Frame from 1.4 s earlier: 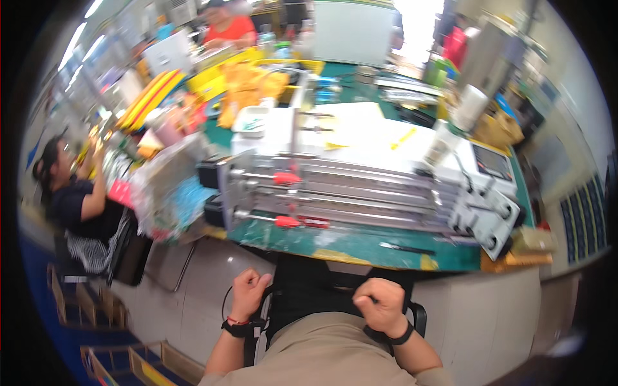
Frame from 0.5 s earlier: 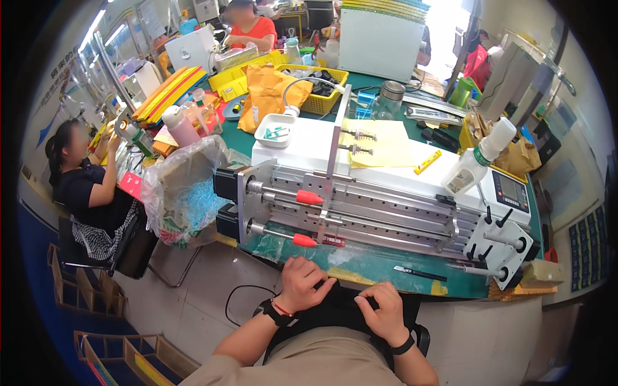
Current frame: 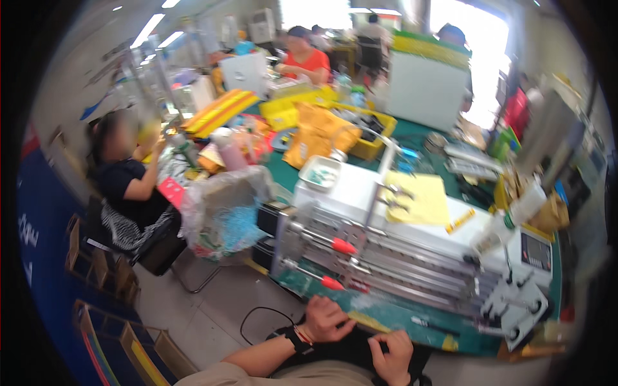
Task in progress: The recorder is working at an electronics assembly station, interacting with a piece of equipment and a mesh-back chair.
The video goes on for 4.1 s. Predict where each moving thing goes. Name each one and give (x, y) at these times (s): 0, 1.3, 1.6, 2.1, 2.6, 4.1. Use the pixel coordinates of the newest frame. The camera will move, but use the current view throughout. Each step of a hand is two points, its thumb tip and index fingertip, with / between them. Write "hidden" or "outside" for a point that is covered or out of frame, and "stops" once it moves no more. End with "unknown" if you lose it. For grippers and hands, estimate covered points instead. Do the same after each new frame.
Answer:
small white glue bottle: (528, 203) (528, 203) (528, 203) (541, 265) (410, 232) (402, 227)
left hand: (353, 320)/(344, 320) (329, 327)/(317, 313) (328, 273)/(322, 253) (348, 264)/(346, 235) (336, 261)/(334, 258) (348, 290)/(345, 287)
right hand: (371, 341)/(377, 342) (463, 371)/(484, 365) (541, 202)/(567, 194) (546, 258)/(549, 240) (389, 228)/(408, 214) (383, 224)/(400, 209)

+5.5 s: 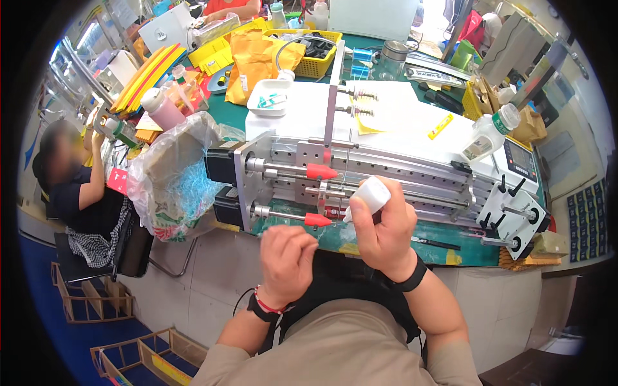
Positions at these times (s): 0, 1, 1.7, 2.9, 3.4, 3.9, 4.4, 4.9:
small white glue bottle: (369, 197) (581, 127) (520, 108) stops
slim black utility knife: (436, 243) (436, 243) (436, 243) (376, 257) (368, 262) (416, 261) (407, 220) (396, 217)
left hand: (313, 243)/(311, 240) (341, 229)/(342, 228) (331, 224)/(331, 213) (319, 223)/(330, 218) (323, 222)/(332, 215) (225, 184)/(225, 141) (333, 195)/(342, 186) (326, 178)/(336, 170)
right hand: (350, 200)/(366, 181) (581, 119)/(574, 118) (427, 264)/(430, 254) (356, 257)/(362, 245) (353, 263)/(357, 253) (401, 276)/(405, 259) (394, 230)/(397, 209) (379, 220)/(382, 204)

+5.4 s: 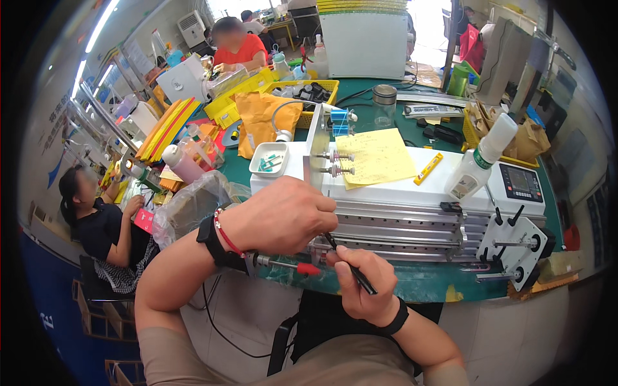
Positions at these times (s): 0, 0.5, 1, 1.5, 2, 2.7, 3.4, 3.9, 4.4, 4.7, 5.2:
slim black utility knife: (351, 264) (427, 277) stops
left hand: (314, 231)/(317, 227) (213, 233)/(215, 205) (259, 287)/(265, 292) (338, 301)/(341, 305) (338, 303)/(343, 305) (346, 302)/(352, 283) (415, 321)/(420, 312) (499, 312)/(519, 300) (390, 303)/(400, 309) (378, 293)/(376, 295) (381, 294)/(379, 296)
right hand: (336, 267)/(340, 255) (462, 289)/(458, 277) (505, 266)/(500, 280) (498, 268)/(494, 278) (502, 267)/(497, 271) (467, 275)/(461, 277) (423, 321)/(430, 320) (529, 291)/(530, 294) (519, 280)/(516, 279) (512, 227)/(507, 248) (511, 227)/(505, 233)

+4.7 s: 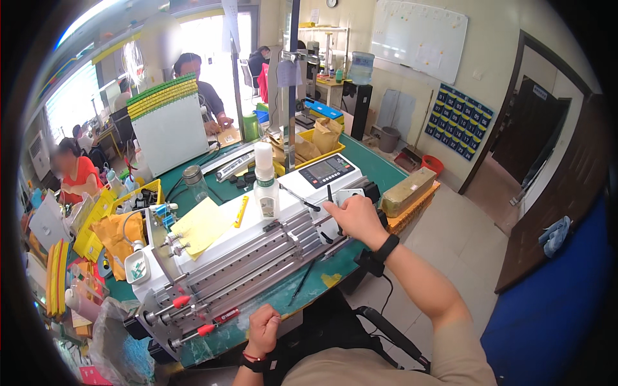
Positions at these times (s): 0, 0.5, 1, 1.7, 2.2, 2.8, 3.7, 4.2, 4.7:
long tape-wrapped brown block: (408, 191) (408, 191) (408, 191) (408, 191) (408, 191) (408, 191) (406, 188) (409, 168) (410, 189)
orange notched board: (413, 207) (413, 207) (413, 207) (413, 207) (413, 207) (413, 207) (409, 211) (404, 204) (445, 232)
left hand: (276, 318)/(277, 321) (279, 317)/(280, 320) (282, 317)/(282, 319) (259, 308)/(256, 300) (305, 316)/(302, 308) (382, 231)/(393, 217) (411, 196)/(392, 186) (411, 177)/(392, 173) (409, 199)/(392, 188)
right hand: (334, 204)/(344, 219) (338, 204)/(337, 211) (326, 220)/(321, 226) (304, 252)/(307, 260) (309, 318)/(311, 311) (393, 233)/(396, 234) (422, 210)/(418, 200) (418, 216)/(400, 196) (453, 243)/(445, 218)

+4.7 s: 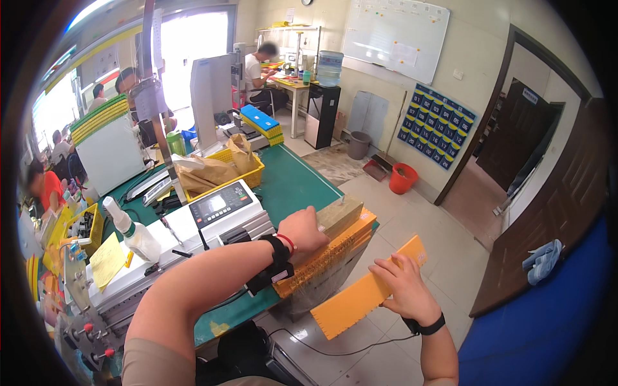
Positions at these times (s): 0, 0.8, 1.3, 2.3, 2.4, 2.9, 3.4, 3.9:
orange notched board: (370, 288) (374, 312) (467, 347) (446, 201) (416, 178) (323, 159) (312, 175) (311, 178)
left hand: (328, 238)/(309, 222) (343, 345)/(350, 326) (320, 367)/(321, 353) (226, 368)/(230, 364) (225, 365)/(230, 362) (231, 371)/(233, 364) (232, 371)/(233, 364) (231, 376)/(234, 364)
right hand: (385, 298)/(372, 269) (367, 332)/(372, 312) (470, 338)/(473, 337) (458, 209)/(462, 207) (429, 188)/(434, 185) (339, 169)/(340, 167) (325, 203)/(319, 183) (382, 144)/(393, 136)

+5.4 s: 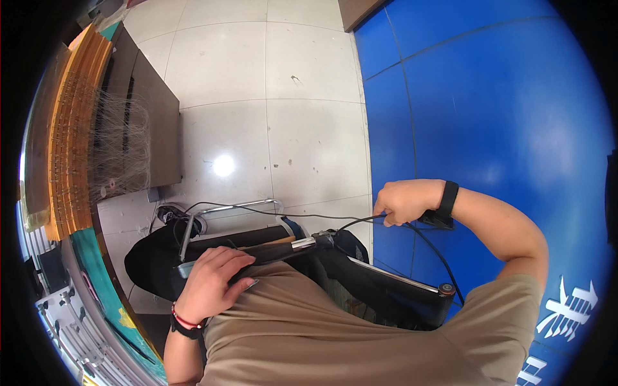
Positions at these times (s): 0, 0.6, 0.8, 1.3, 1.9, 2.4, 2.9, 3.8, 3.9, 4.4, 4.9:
small teal dispensing needle tip: hidden hidden hidden hidden hidden hidden hidden (347, 362) (339, 363) (270, 347) (273, 332)
left hand: (252, 283)/(252, 261) (331, 268)/(342, 253) (331, 265)/(339, 253) (328, 261)/(340, 251) (337, 279)/(351, 272) (344, 301)/(353, 297) (352, 329)/(357, 325) (338, 360)/(336, 360) (330, 360)/(329, 359) (269, 345)/(262, 342) (271, 331)/(265, 328)
right hand: (388, 225)/(384, 218) (377, 250)/(380, 253) (361, 276)/(360, 273) (363, 271)/(367, 268) (374, 279)/(371, 275) (396, 286)/(393, 281) (404, 281)/(399, 277) (397, 277)/(392, 273) (397, 276)/(392, 272) (402, 274)/(396, 269) (473, 190)/(466, 190)

